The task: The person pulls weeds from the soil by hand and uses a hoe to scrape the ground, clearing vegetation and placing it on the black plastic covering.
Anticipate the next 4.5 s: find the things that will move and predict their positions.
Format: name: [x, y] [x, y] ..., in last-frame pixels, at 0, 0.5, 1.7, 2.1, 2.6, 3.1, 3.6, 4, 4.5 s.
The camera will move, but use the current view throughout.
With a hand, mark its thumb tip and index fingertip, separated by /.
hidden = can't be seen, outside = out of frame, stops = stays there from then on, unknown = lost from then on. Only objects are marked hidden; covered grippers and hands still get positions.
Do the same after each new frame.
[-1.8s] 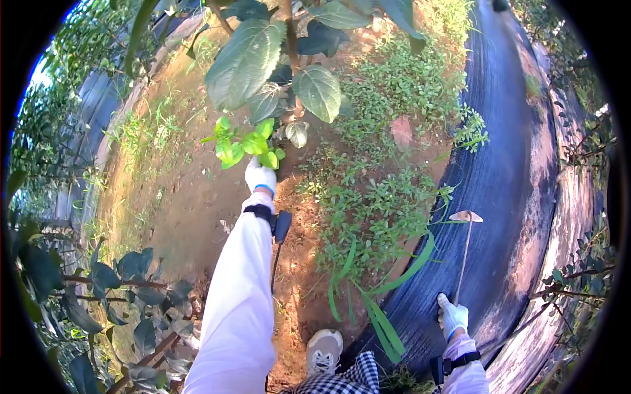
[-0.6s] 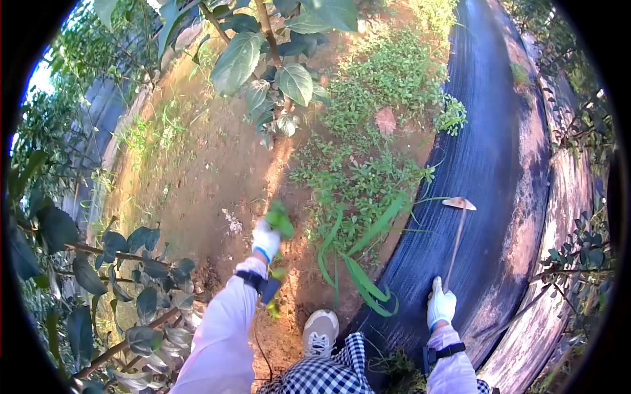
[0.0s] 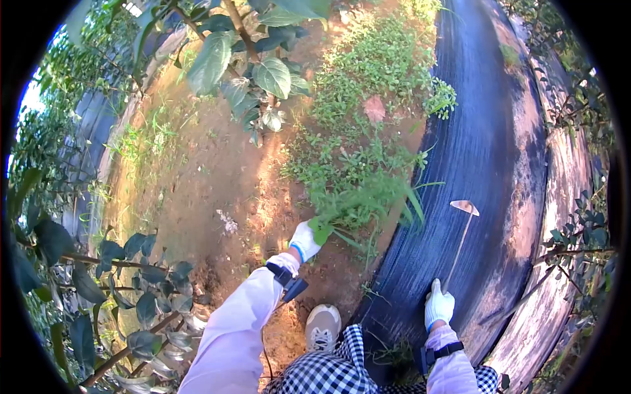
small hand hoe: [457, 251] [455, 250] [564, 269] [557, 267] [468, 263] [466, 260] stops
weed bunch with broad grass blades: [360, 212] [320, 193] [335, 201] [501, 241] [504, 248] stops
bushy bunch of small-leaved weeds: hidden hidden hidden hidden [320, 186] [320, 186] [299, 175] [316, 174] [306, 171]
left hand: [325, 221]/[326, 219] [298, 202]/[297, 194] [349, 221]/[354, 221] [467, 265]/[472, 235] [313, 224]/[310, 219] [301, 208]/[296, 199] [293, 192]/[293, 185] [318, 183]/[316, 178] [300, 178]/[296, 167]
right hand: [436, 280]/[430, 295] [436, 279]/[429, 297] [509, 288]/[493, 303] [497, 289]/[481, 299] [443, 281]/[434, 296] stops

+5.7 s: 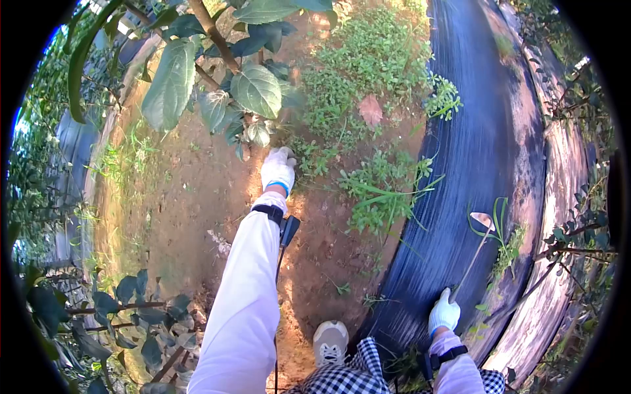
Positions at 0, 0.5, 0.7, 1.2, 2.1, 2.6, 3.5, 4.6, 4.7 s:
bushy bunch of small-leaved weeds: [298, 156] [315, 162] [312, 165] [299, 163] [359, 195] [383, 217] [375, 199] [494, 307] [494, 307]
weed tuft with thin grass blades: [389, 191] [389, 191] [389, 191] [389, 191] [389, 191] [389, 191] [389, 191] [389, 191] [396, 173]
left hand: [295, 164]/[290, 155] [307, 161]/[306, 155] [305, 182]/[304, 155] [306, 177]/[297, 161] [354, 197]/[350, 191] [366, 214]/[373, 206] [381, 221]/[381, 213] [368, 192]/[364, 176] [380, 201]/[380, 183]

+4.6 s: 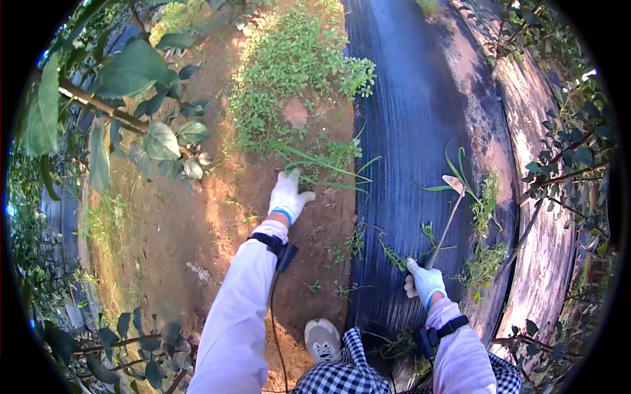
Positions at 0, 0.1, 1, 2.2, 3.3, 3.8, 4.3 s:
small hand hoe: [445, 229] [445, 229] [446, 225] [444, 227] [504, 230] [479, 171] [449, 153]
weed tuft with thin grass blades: [323, 164] [324, 164] [336, 173] [337, 151] [445, 198] [445, 198] hidden
left hand: [307, 190]/[300, 176] [322, 194]/[319, 178] [327, 168]/[325, 167] [366, 168]/[360, 163] [339, 228]/[338, 220] [323, 254]/[323, 247] [362, 250]/[363, 242]
right hand: [409, 261]/[410, 275] [409, 261]/[410, 275] [410, 260]/[411, 275] [409, 262]/[410, 276] [476, 260]/[466, 278] [463, 220]/[465, 243] [439, 207]/[442, 228]

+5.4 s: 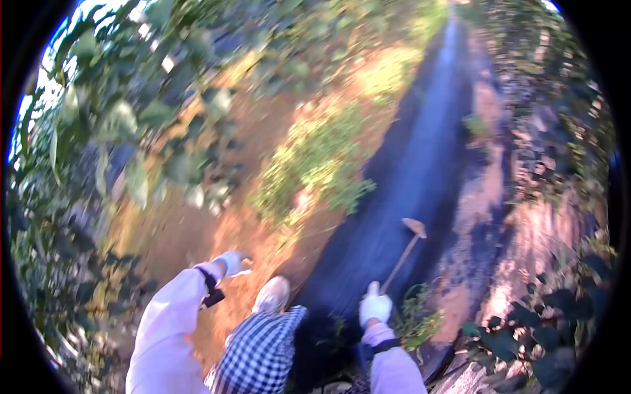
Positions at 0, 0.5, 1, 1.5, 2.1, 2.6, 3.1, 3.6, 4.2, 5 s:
handful of weeds with long stalks: hidden hidden hidden hidden hidden hidden [278, 206] [270, 193] [266, 186] [275, 205]
left hand: [250, 273]/[250, 261] [244, 257]/[241, 246] [252, 233]/[249, 231] [251, 196]/[250, 194] [260, 210]/[257, 196] [264, 204]/[260, 202] [270, 206]/[270, 200] [268, 192]/[267, 184] [269, 191]/[269, 189] [269, 214]/[268, 201]

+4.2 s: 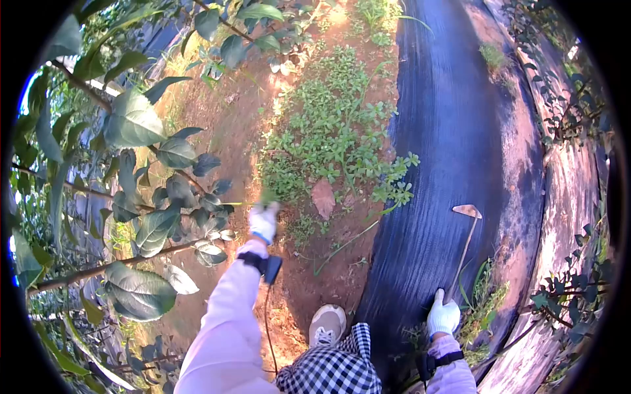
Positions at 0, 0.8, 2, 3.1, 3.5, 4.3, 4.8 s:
handful of weeds with long stalks: [268, 195] [289, 216] [321, 223] [329, 211] [346, 225] [443, 228] [485, 291]
left hand: [274, 201]/[274, 197] [286, 230]/[278, 214] [317, 236]/[314, 222] [335, 222]/[333, 214] [344, 249]/[337, 233] [450, 272]/[454, 241] [352, 272]/[352, 264]

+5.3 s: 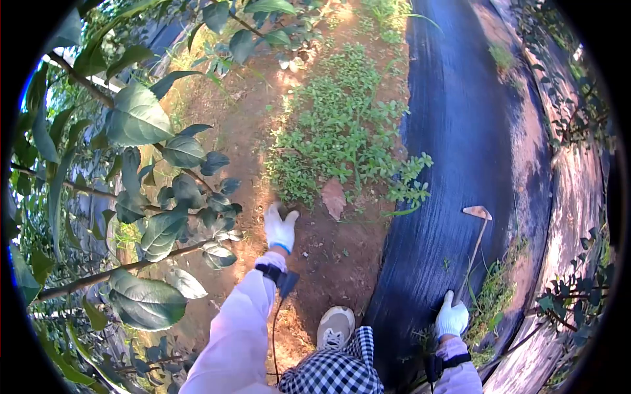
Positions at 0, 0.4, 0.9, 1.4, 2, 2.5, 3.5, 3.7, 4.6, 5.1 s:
small clump of leafy weeds: [289, 185] [289, 185] [289, 185] [289, 185] [297, 183] [295, 175] [283, 192] [314, 195] [512, 247] [512, 247]
left hand: [293, 213]/[282, 205] [264, 189]/[260, 186] [266, 178]/[261, 172] [286, 185]/[271, 171] [297, 185]/[294, 172] [297, 170]/[289, 157] [292, 192]/[289, 185] [311, 198]/[309, 181] [309, 203]/[300, 188] [323, 186]/[314, 173]

